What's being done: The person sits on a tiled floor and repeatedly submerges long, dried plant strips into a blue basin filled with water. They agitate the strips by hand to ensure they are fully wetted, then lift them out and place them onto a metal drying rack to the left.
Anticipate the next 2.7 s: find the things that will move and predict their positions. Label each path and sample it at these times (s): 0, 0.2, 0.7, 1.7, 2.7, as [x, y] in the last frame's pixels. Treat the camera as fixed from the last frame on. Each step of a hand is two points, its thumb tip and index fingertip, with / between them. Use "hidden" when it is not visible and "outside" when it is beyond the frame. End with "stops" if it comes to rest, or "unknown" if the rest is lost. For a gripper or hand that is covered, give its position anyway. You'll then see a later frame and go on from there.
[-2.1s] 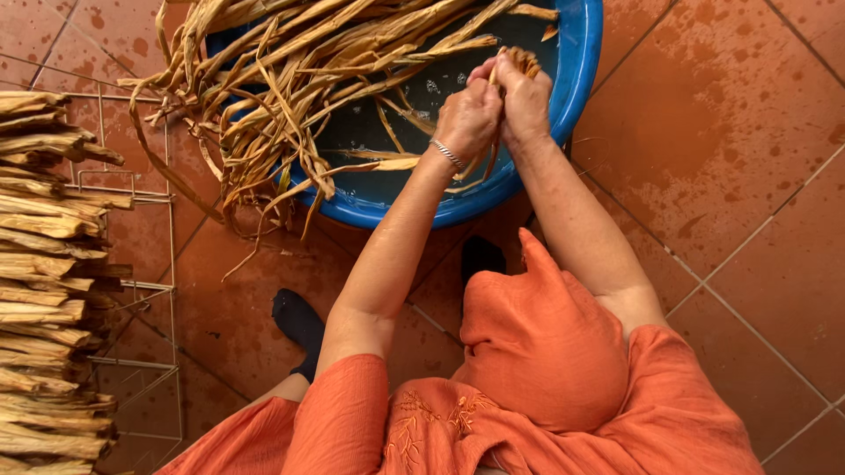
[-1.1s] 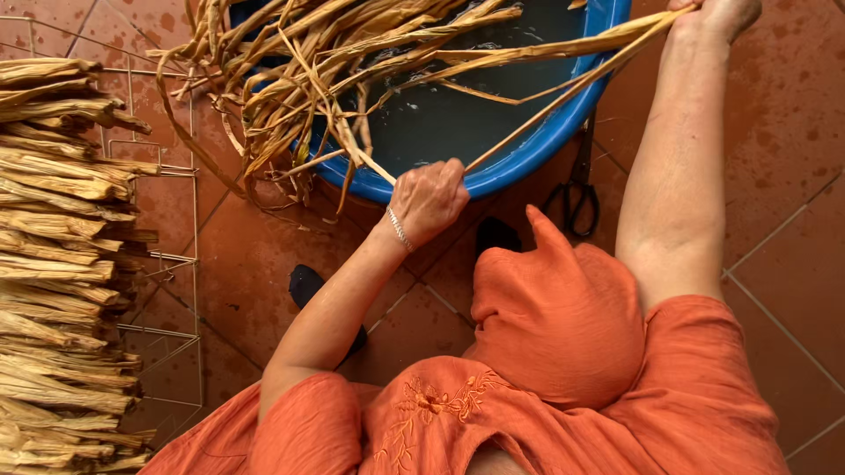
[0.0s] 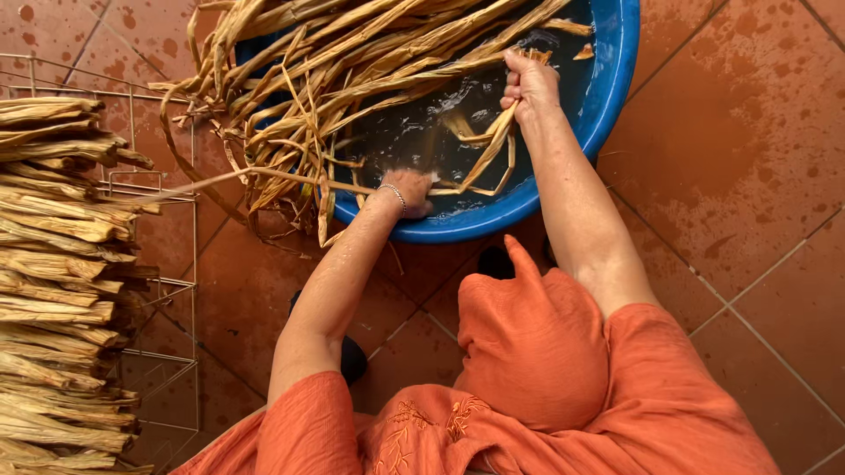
bunch of dried plant strips: [456, 139] [451, 153] [499, 165] [509, 113] [476, 137]
left hand: [428, 206]/[435, 177] [429, 202]/[440, 169] [497, 86]/[498, 77] [493, 158]/[485, 158] [373, 170]/[371, 157]
right hand: [510, 55]/[516, 61] [517, 72]/[524, 67] [517, 57]/[510, 56] outside/[740, 13] [588, 41]/[590, 54]

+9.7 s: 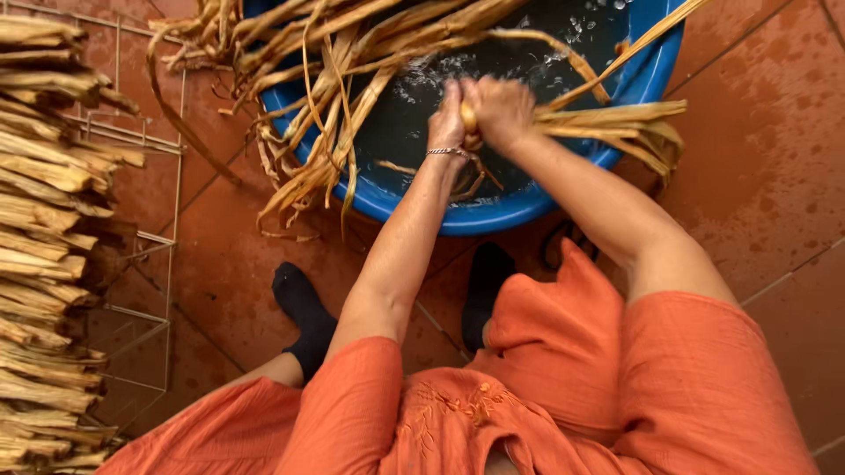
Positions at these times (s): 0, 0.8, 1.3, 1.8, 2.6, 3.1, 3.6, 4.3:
bunch of dried plant strips: [541, 123] [549, 118] [519, 102] [548, 112] [561, 77] [532, 83] [541, 75] [539, 107]
left hand: [453, 81]/[467, 95] [463, 105]/[464, 118] [414, 116]/[387, 114] [477, 107]/[469, 103] [460, 149]/[456, 169] [422, 194]/[413, 210] [368, 207]/[362, 224] [480, 143]/[489, 50]
right hand: [468, 79]/[484, 97] [467, 82]/[482, 92] [488, 80]/[510, 87] [478, 75]/[499, 95] [490, 63]/[510, 78] [513, 53]/[530, 68] unknown

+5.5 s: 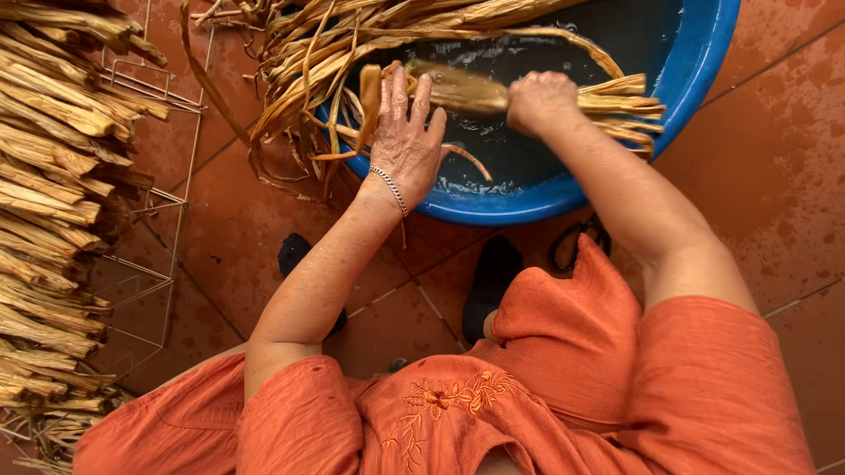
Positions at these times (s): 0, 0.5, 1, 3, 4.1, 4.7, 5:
bunch of dried plant strips: [508, 98] [483, 84] [504, 26] [67, 174] hidden hidden hidden
left hand: [445, 149]/[434, 110] [465, 46]/[495, 56] [463, 0]/outside [120, 223]/[106, 183] [114, 280]/[80, 291] [513, 40]/outside [510, 66]/[535, 1]
right hand: [523, 110]/[526, 100] [513, 131]/[503, 80] [482, 67]/[497, 49] [236, 61]/[234, 5] outside [578, 62]/[583, 39] outside

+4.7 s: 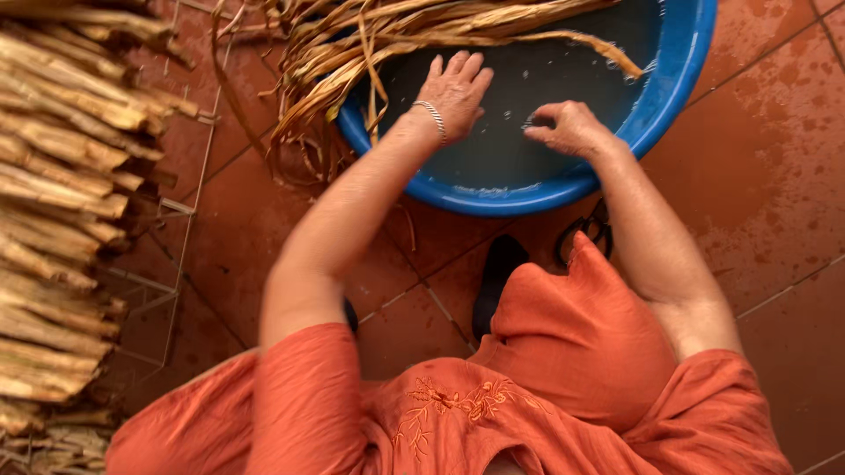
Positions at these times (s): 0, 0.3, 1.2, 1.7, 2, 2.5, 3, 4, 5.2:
small bunch of dried plant strips: [495, 40] [495, 40] [520, 81] [499, 114] [514, 111] [557, 73] [526, 151] [525, 126] [514, 114]
left hand: [475, 112]/[485, 70] [477, 129]/[496, 80] [533, 82]/[534, 95] [547, 87]/[541, 100] [539, 112]/[529, 120] [455, 108]/[454, 98] [505, 101]/[506, 92] [551, 71]/[547, 89] [558, 92]/[560, 114]
right hand: [531, 130]/[537, 111] [592, 45]/[579, 50] [547, 51]/[539, 56] [559, 61]/[550, 66] [620, 28]/[611, 37] [732, 4]/[705, 20] [602, 41]/[594, 43] [556, 53]/[541, 60] [596, 32]/[592, 40]

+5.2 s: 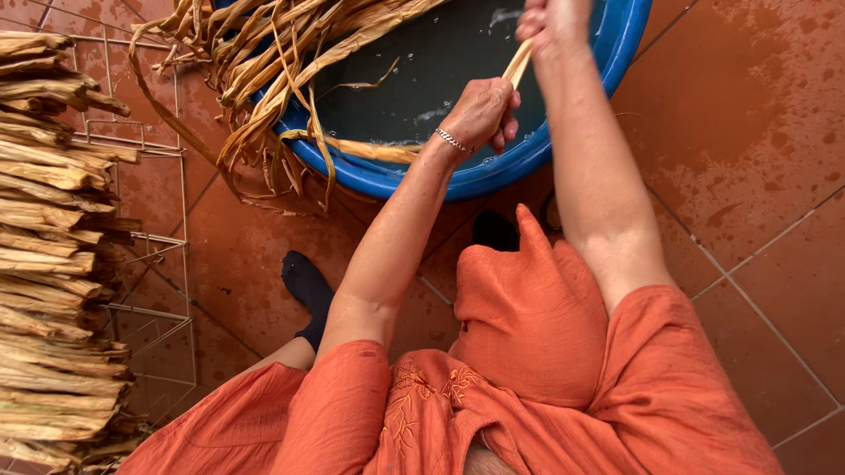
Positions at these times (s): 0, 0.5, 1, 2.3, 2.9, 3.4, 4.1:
small bunch of dried plant strips: [456, 142] [517, 112] [449, 101] [458, 154] [458, 164] [480, 119] [455, 114]
left hand: [508, 91]/[515, 115] [458, 169]/[453, 174] [364, 142]/[365, 137] [493, 33]/[501, 61] [492, 57]/[493, 77] [477, 126]/[467, 133] [359, 200]/[348, 204]
right hand: outside outside outside outside/[486, 15] [512, 5]/[506, 13] outside outside

